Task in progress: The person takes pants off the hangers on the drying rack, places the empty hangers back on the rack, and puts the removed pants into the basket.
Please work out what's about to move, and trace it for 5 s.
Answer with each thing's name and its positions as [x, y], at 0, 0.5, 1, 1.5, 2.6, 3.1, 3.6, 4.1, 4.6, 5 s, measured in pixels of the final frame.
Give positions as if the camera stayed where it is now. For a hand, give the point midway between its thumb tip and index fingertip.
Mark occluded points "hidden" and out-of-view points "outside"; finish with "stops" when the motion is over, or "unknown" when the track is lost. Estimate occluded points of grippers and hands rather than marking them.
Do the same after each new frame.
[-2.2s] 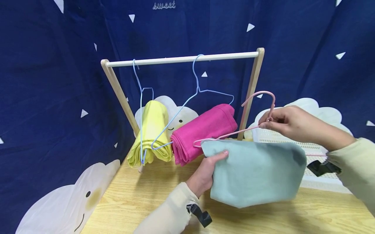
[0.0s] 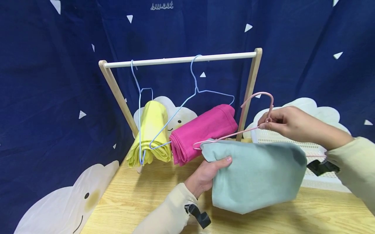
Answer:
light green folded pants: [257, 175] [256, 175] [255, 175] [254, 174] [252, 175] [251, 173] stops

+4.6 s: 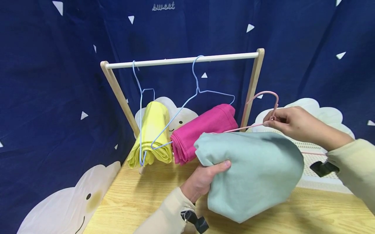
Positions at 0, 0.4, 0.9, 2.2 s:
light green folded pants: [251, 174] [251, 175] [252, 177] [256, 184]
pink wire hanger: [270, 125] [271, 125] [281, 120] [285, 112]
right hand: [268, 126] [269, 125] [277, 118] [283, 110]

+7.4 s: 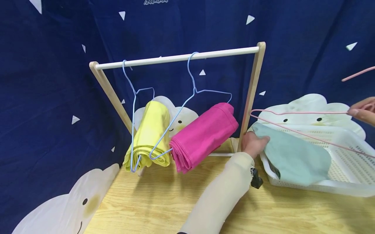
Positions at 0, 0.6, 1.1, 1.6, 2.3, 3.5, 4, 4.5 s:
pink wire hanger: hidden [357, 120] [345, 123] [330, 125] [321, 126] [303, 128] [297, 130] [293, 131]
left hand: [265, 139] [255, 145] [239, 145] [216, 148] [134, 118] [122, 105] [123, 109] [124, 111]

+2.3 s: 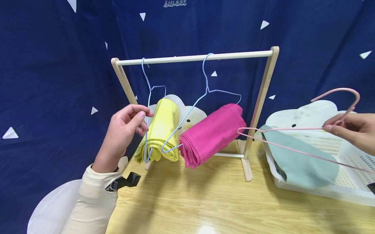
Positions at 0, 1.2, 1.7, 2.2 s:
pink wire hanger: [330, 130] [312, 131] [306, 133] [302, 133]
left hand: [150, 112] [136, 100] [137, 104] [138, 106]
right hand: [328, 125] [310, 129] [304, 130] [302, 133]

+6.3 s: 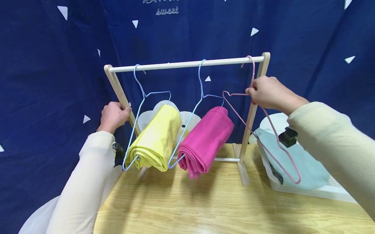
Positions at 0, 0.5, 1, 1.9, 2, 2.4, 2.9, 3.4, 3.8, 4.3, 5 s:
left hand: [130, 110] [130, 110] [130, 110] [130, 103] [138, 108] [165, 124] [174, 126] [179, 117] [181, 116] [187, 105] [189, 92]
right hand: [248, 94] [251, 98] [271, 95] [263, 113] [260, 114] [252, 107] [252, 112] [255, 114] [250, 109] stops

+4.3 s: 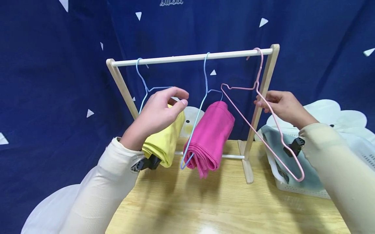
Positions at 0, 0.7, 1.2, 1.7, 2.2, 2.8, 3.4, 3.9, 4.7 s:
blue wire hanger: [207, 93] [207, 93] [207, 93] [207, 93] [207, 92] [207, 91] [203, 90] [202, 88] [193, 87]
magenta folded pants: [209, 136] [209, 136] [209, 136] [211, 137] [211, 136] [211, 134] [209, 133] [208, 132] [200, 127]
left hand: [189, 100] [192, 86] [206, 87] [209, 95] [210, 95] [209, 95] [205, 94] [204, 92] [196, 91]

